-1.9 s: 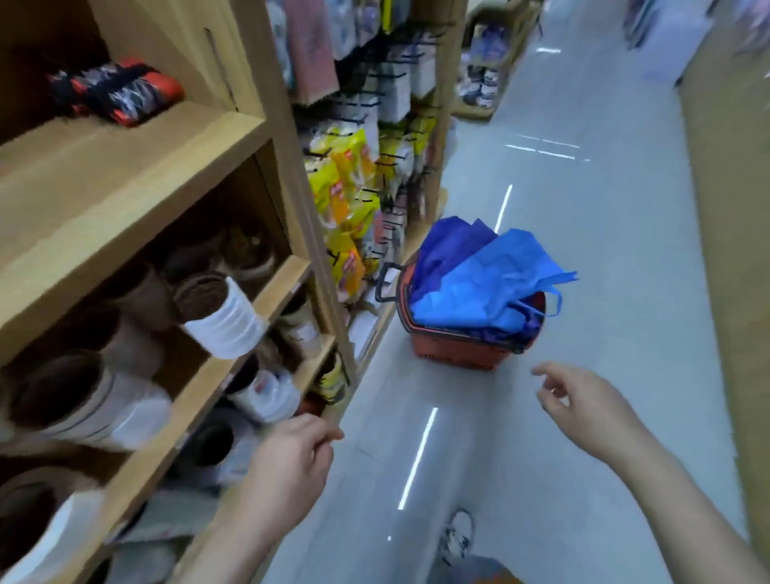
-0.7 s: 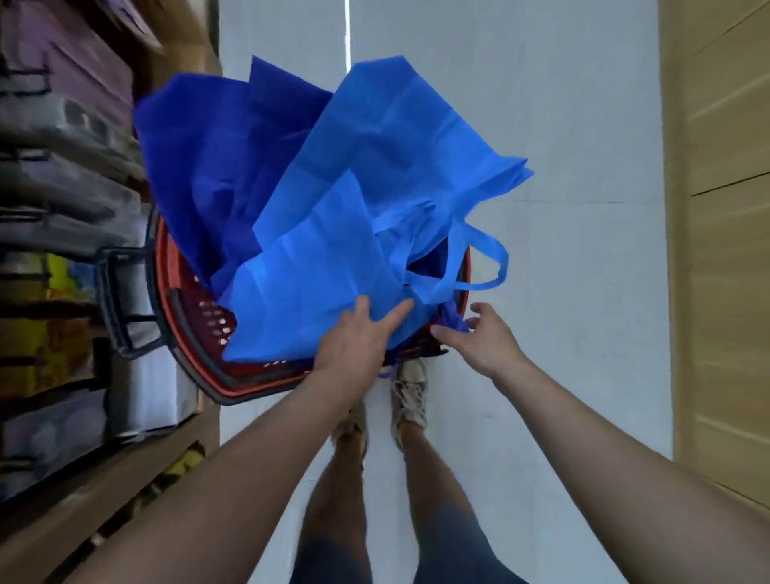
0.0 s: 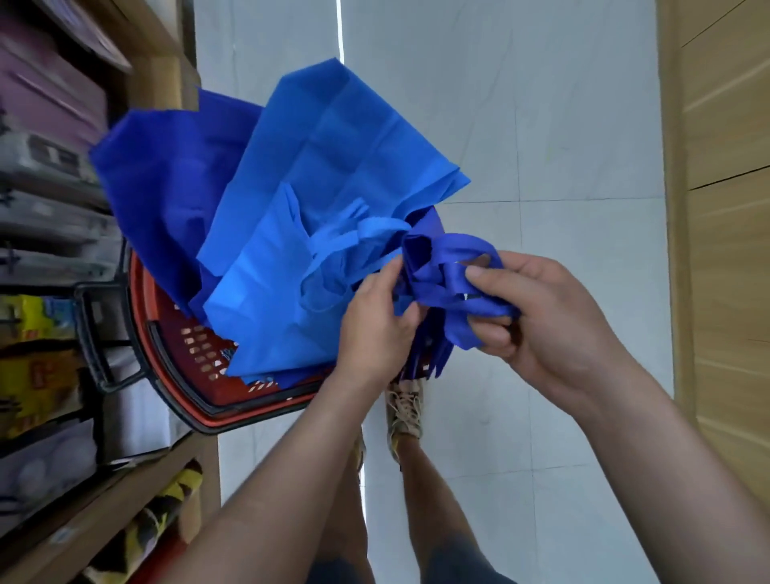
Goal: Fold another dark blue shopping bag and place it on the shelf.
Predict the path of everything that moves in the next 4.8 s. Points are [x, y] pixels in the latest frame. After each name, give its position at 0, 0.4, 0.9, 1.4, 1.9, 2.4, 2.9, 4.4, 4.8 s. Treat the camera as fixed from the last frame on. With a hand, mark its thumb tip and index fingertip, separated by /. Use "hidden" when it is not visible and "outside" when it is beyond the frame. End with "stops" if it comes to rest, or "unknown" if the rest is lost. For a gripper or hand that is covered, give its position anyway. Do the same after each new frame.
dark blue shopping bag: [431, 283] [372, 277] [263, 117] hidden hidden hidden hidden hidden hidden
left hand: [426, 295]/[416, 258] [326, 213]/[337, 223] unknown
right hand: [468, 275]/[481, 293] [508, 296]/[556, 206] [480, 278]/[576, 12] unknown

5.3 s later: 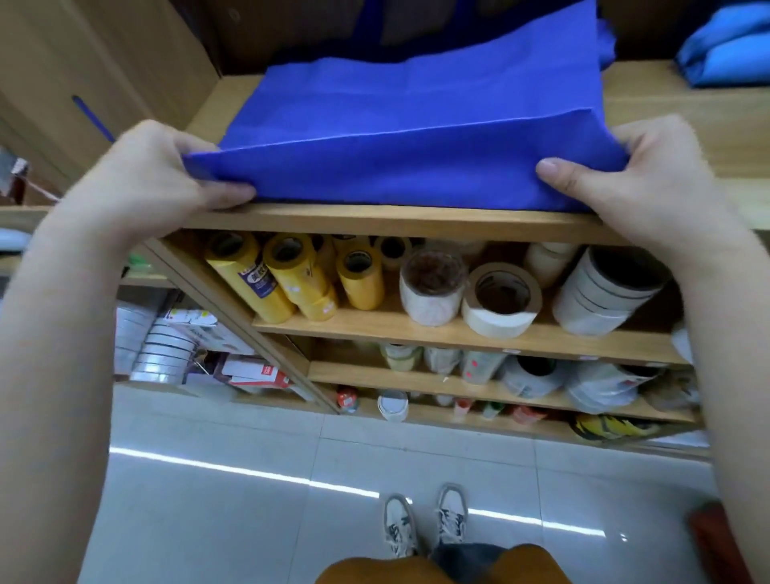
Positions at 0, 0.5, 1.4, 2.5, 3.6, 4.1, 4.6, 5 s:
dark blue shopping bag: [415, 126] [423, 122] [399, 130] [375, 132] [371, 165] [333, 193] [331, 179] [392, 119]
left hand: [259, 186]/[258, 179] [263, 168]/[293, 146] [202, 114]/[200, 115] [219, 164]/[225, 150] [273, 169]/[290, 153] [197, 235]/[205, 192] [314, 211]/[314, 185] [376, 172]/[350, 135]
right hand: [538, 163]/[556, 184] [524, 164]/[519, 152] [602, 88]/[593, 110] [551, 153]/[550, 155] [392, 134]/[410, 98] [387, 167]/[348, 138] [353, 172]/[323, 123] [394, 102]/[427, 72]

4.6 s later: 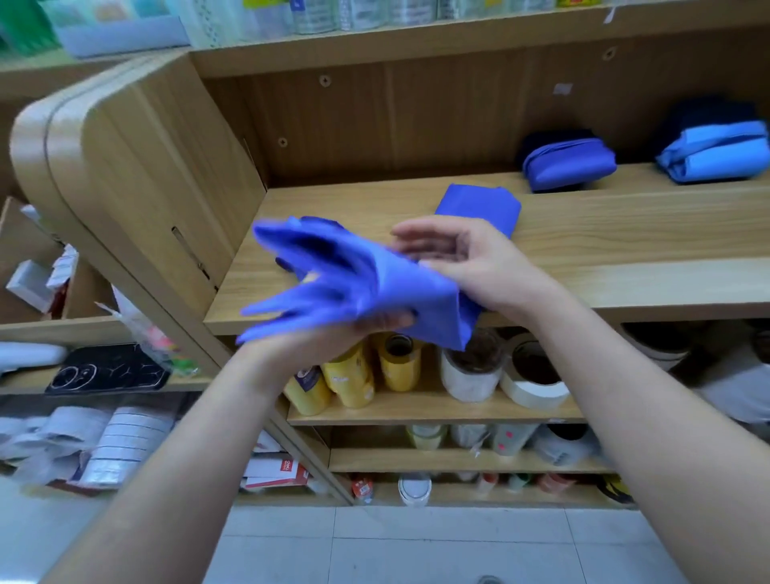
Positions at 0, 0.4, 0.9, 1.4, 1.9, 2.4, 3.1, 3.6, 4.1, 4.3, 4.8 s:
dark blue shopping bag: [409, 283] [460, 229] [454, 252] [459, 274] [457, 238] [456, 243] [440, 247] [430, 241] [475, 240] [484, 240] [485, 220]
left hand: [406, 316]/[392, 289] [450, 275]/[419, 242] [453, 353]/[447, 271] [415, 319]/[444, 287] [445, 247]/[418, 213] [451, 254]/[424, 224] [457, 245]/[444, 227] [447, 260]/[438, 222] [341, 343]/[348, 316] [358, 315]/[347, 316] [399, 245]/[393, 246]
right hand: [424, 274]/[397, 236] [464, 217]/[483, 190] [455, 244]/[493, 186] [431, 202]/[437, 197] [481, 176]/[456, 187] [476, 177]/[469, 171] [489, 185]/[463, 178] [428, 266]/[443, 219] [474, 260]/[506, 231] [489, 259]/[507, 235] [541, 201]/[521, 215]

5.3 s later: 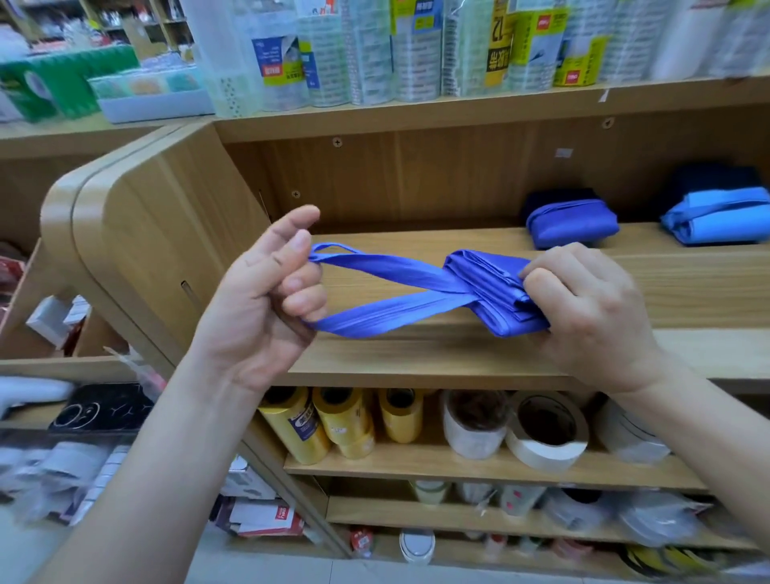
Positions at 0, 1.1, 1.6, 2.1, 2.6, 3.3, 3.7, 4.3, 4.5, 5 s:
dark blue shopping bag: [496, 293] [522, 293] [509, 280] [473, 302] [527, 354] [562, 361] [512, 340] [535, 332] [552, 347] [573, 364]
left hand: [309, 239]/[321, 215] [391, 404]/[378, 413] [414, 279]/[443, 183] [456, 189]/[442, 171] [382, 283]/[455, 250] [393, 315]/[451, 300] [455, 369]/[470, 309] [455, 298]/[452, 302] [409, 241]/[488, 200] [466, 213]/[493, 216]
right hand: [545, 285]/[537, 289] [518, 315]/[519, 280] [495, 300]/[481, 242] [475, 310]/[432, 264] [476, 276]/[478, 302] [532, 302]/[494, 303] [503, 350]/[427, 258] [517, 331]/[498, 280] [540, 342]/[503, 292] [563, 358]/[527, 232]

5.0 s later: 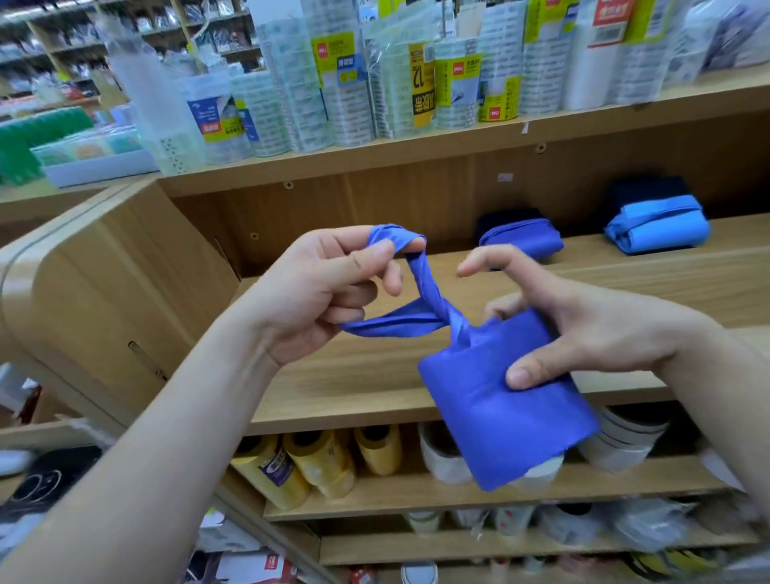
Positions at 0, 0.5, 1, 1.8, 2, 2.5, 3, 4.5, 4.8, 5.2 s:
dark blue shopping bag: [505, 395] [465, 310] [455, 311] [479, 294] [480, 289] [487, 285] [470, 308] [506, 349] [513, 275] [557, 335]
left hand: [392, 254]/[421, 254] [405, 210]/[455, 205] [395, 291]/[407, 292] [447, 311]/[418, 325] [467, 334]/[460, 336] [465, 325]/[445, 292] [487, 353]/[471, 328] [500, 284]/[499, 300] [516, 295]/[512, 243] [547, 370]/[555, 303]
right hand: [499, 388]/[450, 269] [471, 326]/[430, 258] [460, 320]/[460, 283] [486, 261]/[506, 248] [499, 259]/[520, 249] [519, 265]/[533, 248] [508, 272]/[516, 240] [520, 268]/[511, 305] [555, 240]/[533, 241] [565, 303]/[548, 295]

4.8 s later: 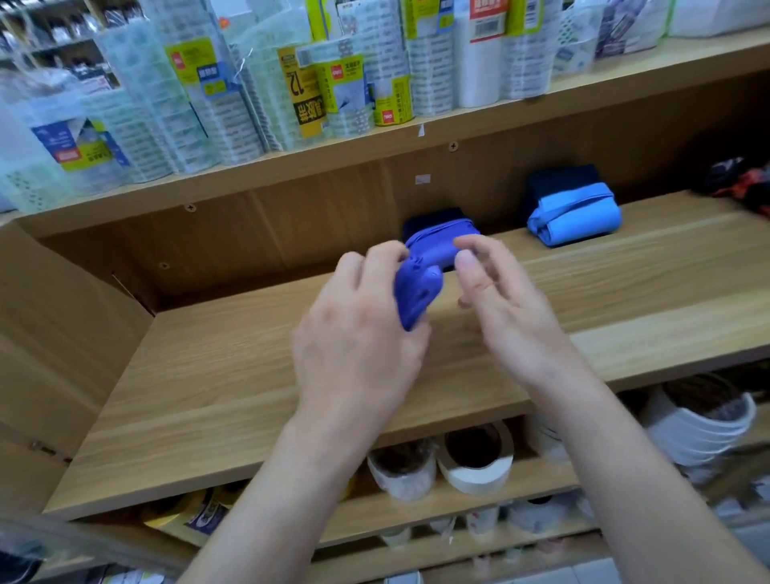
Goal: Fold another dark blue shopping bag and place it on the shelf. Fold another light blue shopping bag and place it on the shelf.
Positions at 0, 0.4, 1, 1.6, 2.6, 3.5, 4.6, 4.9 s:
dark blue shopping bag: [415, 291] [474, 345] [471, 290] [470, 281] hidden hidden hidden hidden
left hand: [421, 312]/[409, 257] [463, 386]/[464, 314] [473, 338]/[435, 249] [455, 304]/[430, 246] outside outside outside outside
right hand: [449, 251]/[435, 251] [483, 309]/[466, 301] [503, 277]/[495, 252] [531, 280]/[523, 256] outside outside outside outside

